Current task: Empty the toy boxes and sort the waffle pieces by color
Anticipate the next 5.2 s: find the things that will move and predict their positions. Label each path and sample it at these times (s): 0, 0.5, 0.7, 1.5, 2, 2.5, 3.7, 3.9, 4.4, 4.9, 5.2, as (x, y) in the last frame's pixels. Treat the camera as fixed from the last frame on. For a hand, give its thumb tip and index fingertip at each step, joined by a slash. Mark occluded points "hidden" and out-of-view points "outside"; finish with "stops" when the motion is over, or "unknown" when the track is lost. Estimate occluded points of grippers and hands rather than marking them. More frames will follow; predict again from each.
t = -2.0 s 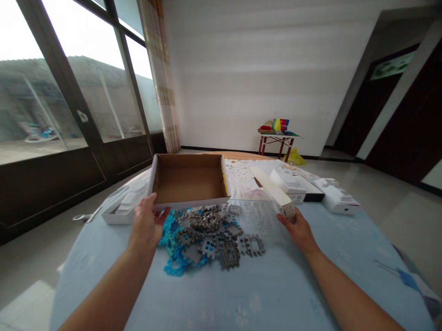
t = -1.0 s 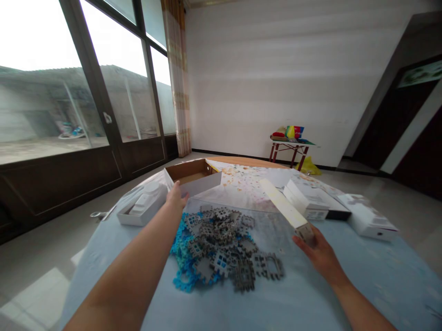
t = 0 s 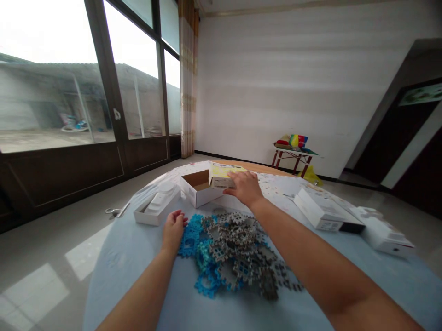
yellow patterned box lid: (227, 177) (204, 175) (201, 174) (203, 180) (205, 176) (198, 165) (206, 170) stops
small white box base: (318, 218) (318, 218) (318, 218) (318, 218) (318, 218) (318, 218) (318, 218) (318, 218) (316, 210) (293, 228) (290, 232)
white box lid with printed label: (320, 207) (320, 207) (320, 207) (320, 207) (320, 207) (320, 207) (320, 207) (320, 207) (319, 203) (295, 218) (291, 222)
left hand: (183, 215)/(182, 211) (183, 215)/(183, 211) (183, 215)/(183, 211) (186, 209)/(184, 207) (202, 188)/(198, 192) (181, 163)/(179, 166) (203, 191)/(201, 190) (198, 203)/(199, 200) (211, 220)/(211, 218) (204, 219)/(204, 218) (207, 193)/(204, 180)
right hand: (222, 190)/(228, 175) (200, 185)/(203, 177) (195, 184)/(195, 170) (279, 207)/(279, 201) (291, 228)/(287, 223) (289, 228)/(285, 225) (299, 223)/(295, 216) (317, 213)/(329, 207) (314, 214)/(334, 210) (305, 236)/(314, 218) (303, 242)/(311, 223)

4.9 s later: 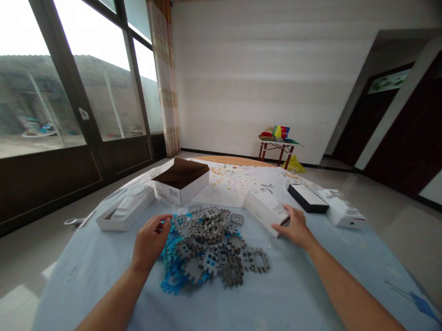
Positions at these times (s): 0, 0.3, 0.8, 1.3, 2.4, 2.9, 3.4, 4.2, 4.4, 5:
small white box base: (265, 218) (261, 222) (261, 222) (263, 219) (263, 218) (263, 218) (249, 212) (215, 212) (225, 208) (240, 202)
white box lid with printed label: (267, 208) (263, 212) (264, 212) (284, 203) (298, 217) stops
pile of gray and blue waffle pieces: (206, 246) (206, 246) (206, 246) (206, 246) (205, 244) (203, 250) (202, 256) (188, 280) stops
lime green waffle pieces: hidden hidden hidden (263, 213) (263, 213) (263, 213) (248, 210) (197, 242) (203, 240) (203, 245)
left hand: (170, 220)/(173, 219) (174, 193)/(172, 180) (187, 182)/(183, 171) (185, 187)/(180, 175) (222, 256)/(220, 228) (207, 282)/(212, 233) (192, 243)/(191, 223) (164, 221)/(164, 220) stops
right hand: (275, 223)/(284, 206) (273, 230)/(281, 211) (273, 229)/(282, 211) (285, 214)/(295, 202) (272, 237)/(278, 214) (273, 235)/(284, 203) (263, 233)/(271, 198) (238, 231)/(228, 206) (248, 226)/(236, 205) (259, 223)/(246, 205)

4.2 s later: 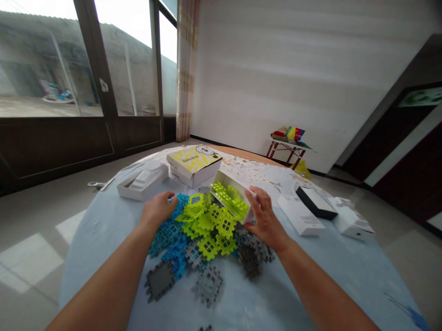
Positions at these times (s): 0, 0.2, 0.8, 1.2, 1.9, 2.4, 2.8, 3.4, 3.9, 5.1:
small white box base: (231, 196) (242, 194) (256, 191) (274, 192) (274, 204) (274, 204) (274, 204) (269, 207) (243, 185) (222, 174)
white box lid with printed label: (301, 215) (301, 215) (301, 215) (301, 215) (298, 209) (282, 193) (275, 194) (271, 196) (244, 176) (227, 168)
left hand: (178, 198)/(176, 197) (179, 199)/(177, 198) (178, 198)/(176, 198) (177, 198)/(174, 198) (174, 198)/(171, 198) (174, 198)/(171, 199) (174, 199)/(171, 199) (175, 198)/(172, 199) (175, 200)/(173, 200) (222, 192)/(217, 194)
right hand: (249, 219)/(246, 193) (259, 216)/(254, 193) (270, 215)/(263, 195) (276, 211)/(297, 189) (297, 223)/(311, 213) (287, 210)/(291, 193) (278, 208)/(281, 193) (278, 204)/(280, 204) (245, 180)/(250, 182) (224, 175)/(223, 178)

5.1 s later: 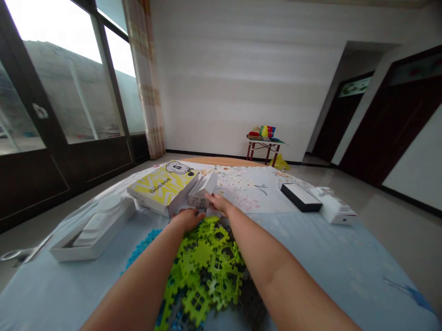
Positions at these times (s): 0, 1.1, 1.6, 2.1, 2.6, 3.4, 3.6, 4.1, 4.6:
black box: (300, 199) (297, 199) (272, 215) (270, 214) (266, 225) (263, 224) (262, 223) (258, 220) (272, 206)
flat white lid: (302, 193) (299, 194) (273, 209) (271, 208) (267, 216) (261, 216) (259, 212) (224, 196) (211, 208)
pile of gray and blue waffle pieces: (173, 299) (173, 299) (173, 299) (173, 299) (177, 322) outside stops
lime green waffle pieces: (204, 267) (204, 267) (204, 267) (204, 267) (196, 270) (214, 281) stops
white waffle pieces: hidden hidden hidden hidden hidden hidden hidden (268, 227) (283, 211)
left hand: (206, 215)/(201, 217) (147, 234)/(151, 236) (165, 238)/(163, 232) outside outside/(253, 276) (241, 215)/(232, 214) (239, 211)/(232, 207) (206, 208)/(202, 203) (203, 223)/(203, 220)
right hand: (205, 194)/(205, 196) (300, 208)/(306, 205) (284, 230)/(286, 221) (277, 227)/(284, 217) (281, 238)/(283, 214) (279, 241)/(280, 204) (278, 241)/(281, 202) (273, 239)/(281, 202) (283, 224)/(300, 195)

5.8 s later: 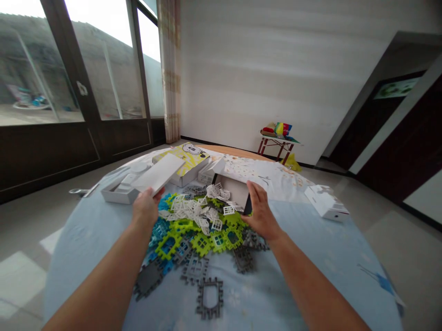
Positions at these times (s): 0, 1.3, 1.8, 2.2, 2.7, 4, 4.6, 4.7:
black box: (231, 194) (261, 187) (259, 196) (252, 196) (239, 199) (224, 200) (235, 174) (231, 174)
flat white lid: (158, 175) (184, 171) (228, 187) (228, 192) (231, 197) (220, 194) (236, 169) (232, 169)
white waffle pieces: (200, 209) (208, 216) stops
left hand: (153, 189)/(152, 186) (174, 184)/(174, 184) (211, 189)/(208, 194) (212, 190)/(208, 198) (214, 193)/(207, 205) (194, 182)/(201, 192) (144, 189)/(149, 188) (146, 187)/(151, 185)
right hand: (240, 211)/(249, 182) (266, 203)/(286, 178) (257, 213)/(271, 183) (255, 217)/(267, 184) (252, 220)/(262, 185) (244, 215)/(251, 183) (234, 178)/(246, 171) (227, 182)/(239, 175)

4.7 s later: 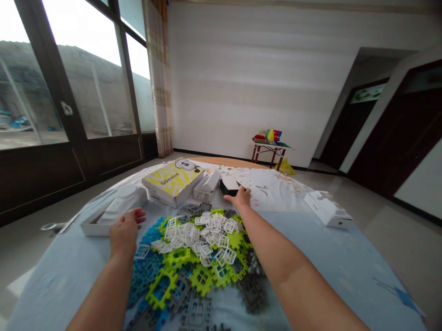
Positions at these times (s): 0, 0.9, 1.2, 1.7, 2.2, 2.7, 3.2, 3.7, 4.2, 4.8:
white iPhone box: (329, 215) (329, 215) (327, 210) (280, 207) (269, 211) (235, 229) (235, 220) (224, 214) (239, 209) (251, 206)
white molded plastic insert: (327, 204) (327, 204) (327, 201) (282, 197) (271, 200) (234, 211) (194, 178) (178, 174) (181, 177) (185, 180)
red waffle pieces: hidden hidden hidden hidden hidden hidden (232, 217) (220, 216) (211, 252) (212, 261)
left hand: (136, 213)/(142, 211) (209, 215)/(205, 214) (218, 225)/(215, 222) (217, 224)/(217, 218) (220, 225)/(221, 220) (211, 225)/(206, 194) (182, 196)/(175, 179) (171, 190)/(161, 178) (173, 191)/(166, 180) (176, 193)/(168, 182)
right hand: (226, 197)/(238, 188) (331, 216)/(361, 215) (323, 214)/(349, 209) (284, 216)/(299, 202) (276, 219)/(291, 202) (262, 240)/(260, 198) (249, 238)/(261, 197) (242, 234)/(246, 204) (251, 227)/(256, 199) (262, 223)/(267, 197)

